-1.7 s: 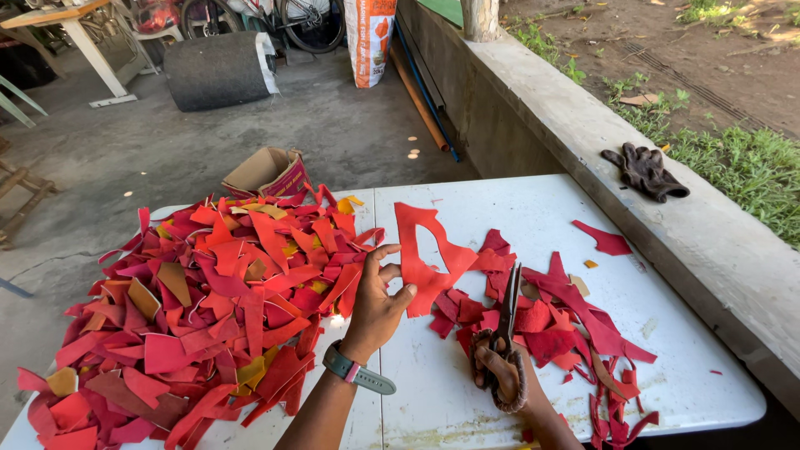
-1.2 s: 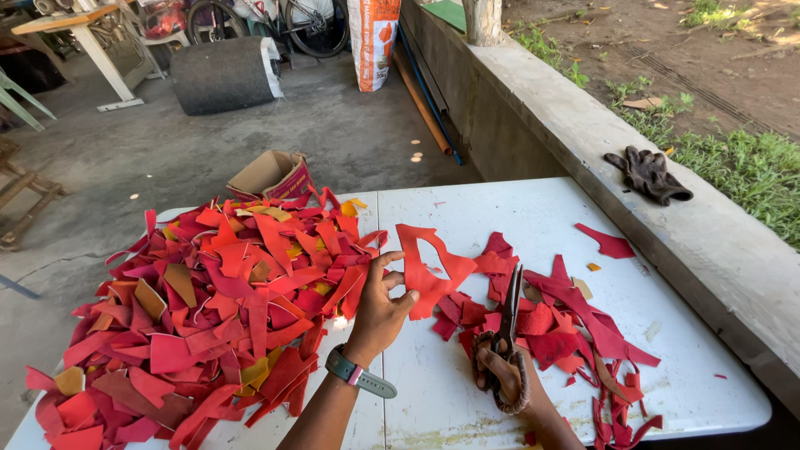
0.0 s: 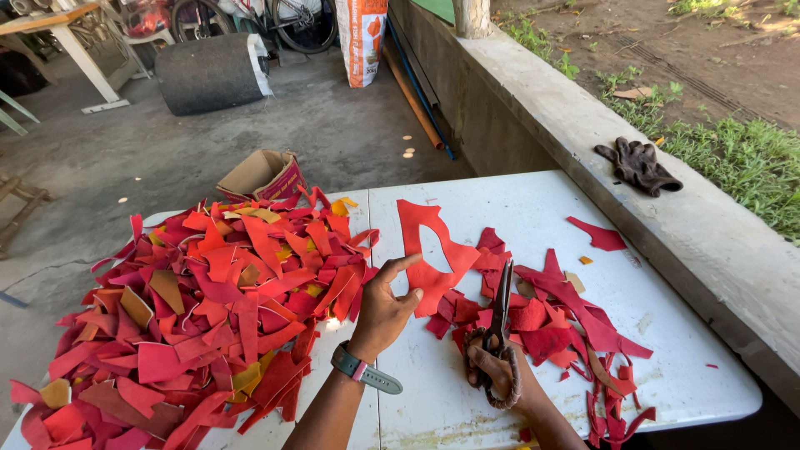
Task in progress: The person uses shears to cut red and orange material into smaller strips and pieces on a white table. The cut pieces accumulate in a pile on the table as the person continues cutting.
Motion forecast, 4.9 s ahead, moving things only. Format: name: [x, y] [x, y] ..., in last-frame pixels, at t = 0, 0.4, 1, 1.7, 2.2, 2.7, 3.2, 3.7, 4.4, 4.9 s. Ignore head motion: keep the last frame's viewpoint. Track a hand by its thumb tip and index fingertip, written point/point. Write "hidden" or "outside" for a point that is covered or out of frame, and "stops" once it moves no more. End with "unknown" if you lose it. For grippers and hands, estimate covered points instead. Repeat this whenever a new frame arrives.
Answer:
large metal shears with wrapped handles: [498, 330] [495, 350] [489, 356] [488, 345] [488, 343] [472, 355] [458, 354] [452, 347] [458, 348] [463, 349]
large orange-red scrap with cut-out hole: [431, 265] [428, 258] [425, 258] [428, 261] [425, 258] [426, 257] [427, 262] [429, 269] [440, 265] [447, 263]
left hand: [419, 292]/[419, 255] [415, 287]/[405, 241] [410, 285]/[409, 246] [415, 285]/[417, 248] [411, 285]/[418, 259] [413, 283]/[416, 261] [418, 286]/[416, 259] [426, 289]/[420, 259] [435, 288]/[433, 254] [443, 299]/[442, 263]
right hand: [470, 347]/[474, 360] [473, 365]/[477, 381] [469, 369]/[468, 381] [472, 359]/[474, 373] [472, 355]/[470, 369] [463, 377]/[462, 389] [448, 375]/[444, 370] [442, 372]/[440, 363] [445, 365]/[445, 376] [448, 358]/[445, 374]

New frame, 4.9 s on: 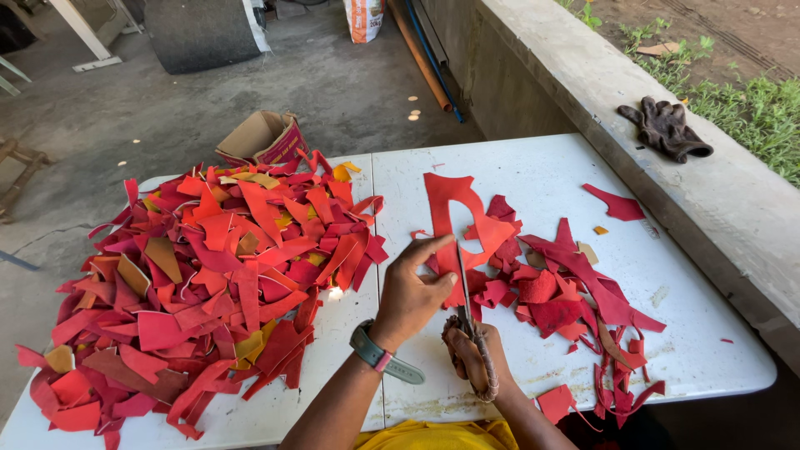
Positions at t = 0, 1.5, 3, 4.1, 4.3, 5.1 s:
large metal shears with wrapped handles: [469, 319] [481, 324] [527, 286] [597, 343] [587, 351] [527, 325]
large orange-red scrap with cut-out hole: [456, 231] [467, 256] [453, 269] [303, 227] [310, 235] [310, 235]
pointed crimson scrap: hidden hidden hidden [442, 270] [442, 270] [467, 247]
left hand: [451, 269]/[451, 231] [465, 287]/[465, 239] [459, 283]/[455, 241] [310, 236]/[300, 204] [410, 283]/[423, 266] [461, 241]/[459, 223]
right hand: [453, 328]/[450, 343] [458, 326]/[456, 337] [504, 302]/[496, 309] [569, 355]/[555, 355] [561, 362]/[552, 368] [512, 339]/[503, 349]

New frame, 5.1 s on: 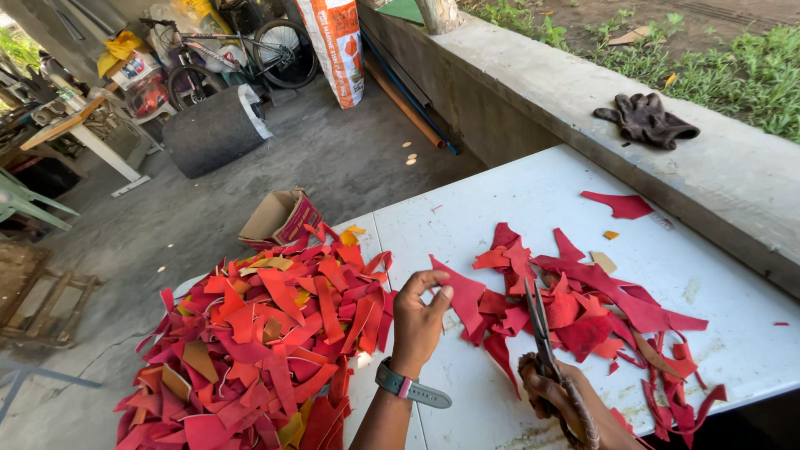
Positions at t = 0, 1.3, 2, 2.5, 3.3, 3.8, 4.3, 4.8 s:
large metal shears with wrapped handles: [546, 356] [494, 352] [476, 351] [486, 349] [499, 351] [537, 334] [580, 361] [566, 339]
pointed crimson scrap: [461, 292] [426, 282] [421, 280] [441, 294] [464, 332] [408, 298] hidden hidden
left hand: [456, 287]/[450, 270] [440, 305]/[432, 278] [436, 304]/[428, 273] [459, 323]/[449, 289] [471, 337]/[466, 296] [413, 304]/[406, 273] [466, 325]/[455, 314] [459, 326]/[448, 322]
right hand: [534, 375]/[529, 386] [488, 381]/[487, 383] [467, 374]/[468, 378] [472, 365]/[471, 370] [481, 366]/[479, 376] [517, 350]/[518, 365] [556, 371]/[561, 390] [540, 350]/[546, 366]

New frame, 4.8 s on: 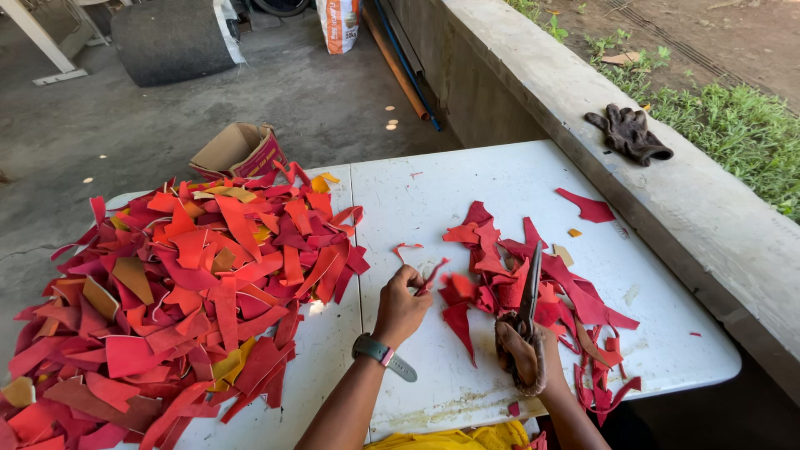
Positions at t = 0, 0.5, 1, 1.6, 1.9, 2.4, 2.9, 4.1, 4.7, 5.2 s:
large metal shears with wrapped handles: [525, 319] [515, 279] [520, 275] [509, 279] [503, 263] [457, 331] [451, 325] [464, 325] [461, 328] [552, 339]
curved crimson scrap: [430, 278] [463, 300] [463, 298] [432, 291] [440, 292] [407, 245] [418, 249] [439, 285] [438, 299] hidden
left hand: [429, 291]/[419, 286] [460, 330]/[468, 286] [442, 294]/[431, 274] [435, 287]/[415, 266] [440, 287]/[436, 277] [418, 262]/[412, 221] [426, 269]/[424, 227] [448, 303]/[443, 253] [441, 319]/[439, 272] [402, 297]/[405, 272]
right hand: [501, 325]/[502, 340] [464, 309]/[478, 312] [470, 303]/[476, 300] [464, 305]/[470, 296] [461, 279]/[469, 278] [448, 357]/[446, 352] [438, 345]/[440, 354] [447, 334]/[447, 347] [444, 338]/[446, 351] [530, 345]/[526, 362]

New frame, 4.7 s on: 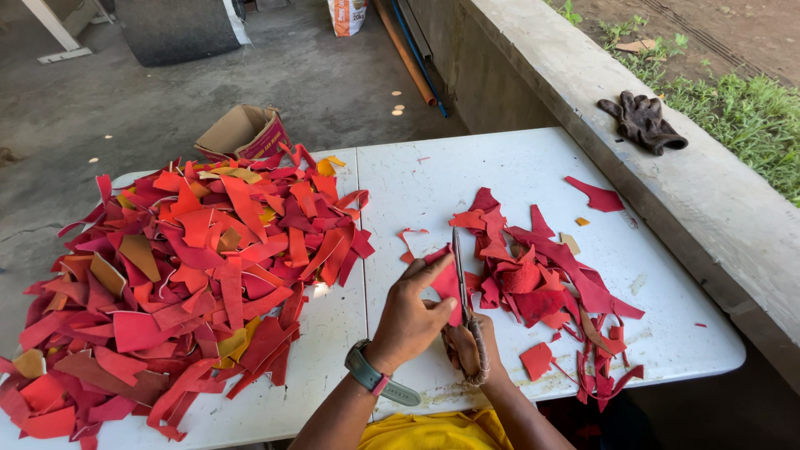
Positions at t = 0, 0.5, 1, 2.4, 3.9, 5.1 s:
large metal shears with wrapped handles: [466, 312] [558, 326] [545, 314] [461, 312] [551, 312] [512, 295]
small orange-red scrap: hidden [458, 276] [454, 248] [433, 235] [255, 191] hidden
left hand: [448, 303]/[447, 255] [408, 280]/[411, 255] [441, 245]/[433, 248] [440, 257]/[441, 226] [273, 197]/[237, 163] [414, 233]/[397, 200]
right hand: [449, 322]/[450, 334] [535, 331]/[530, 348] [525, 324]/[527, 349] [445, 330]/[445, 332] [529, 322]/[523, 336] [483, 314]/[485, 316]

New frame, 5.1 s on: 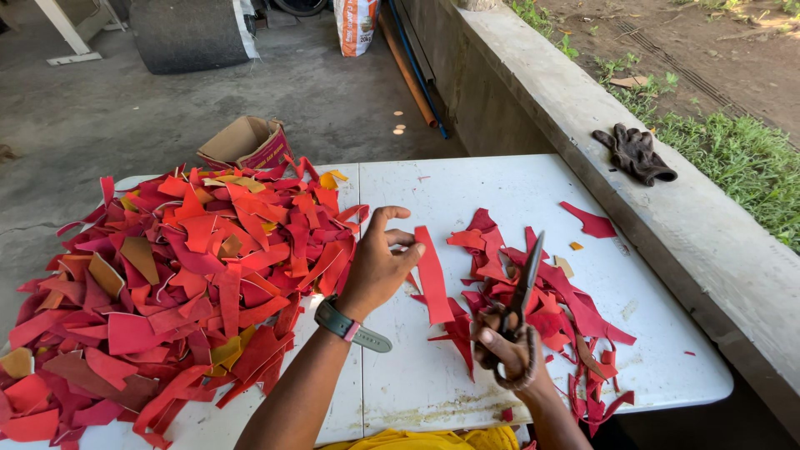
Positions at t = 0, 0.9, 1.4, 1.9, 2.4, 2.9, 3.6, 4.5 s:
large metal shears with wrapped handles: [514, 312] [454, 328] [453, 328] [454, 330] [458, 335] [457, 332] [466, 325] [467, 324]
long red strip: [431, 275] [418, 237] [431, 245] [435, 266] [443, 284] [443, 300] [451, 302] [446, 296]
left hand: [421, 247]/[406, 215] [426, 258]/[420, 211] [435, 268]/[435, 222] [435, 272]/[432, 229] [440, 287]/[441, 241] [444, 303]/[444, 257] [452, 312]/[451, 263] [446, 300]/[440, 257]
right hand: [485, 330]/[487, 333] [443, 358]/[440, 349] [440, 349]/[440, 356] [439, 346]/[441, 356] [440, 346]/[439, 356] [438, 343]/[437, 354] [444, 336]/[444, 343] [449, 335]/[451, 353]

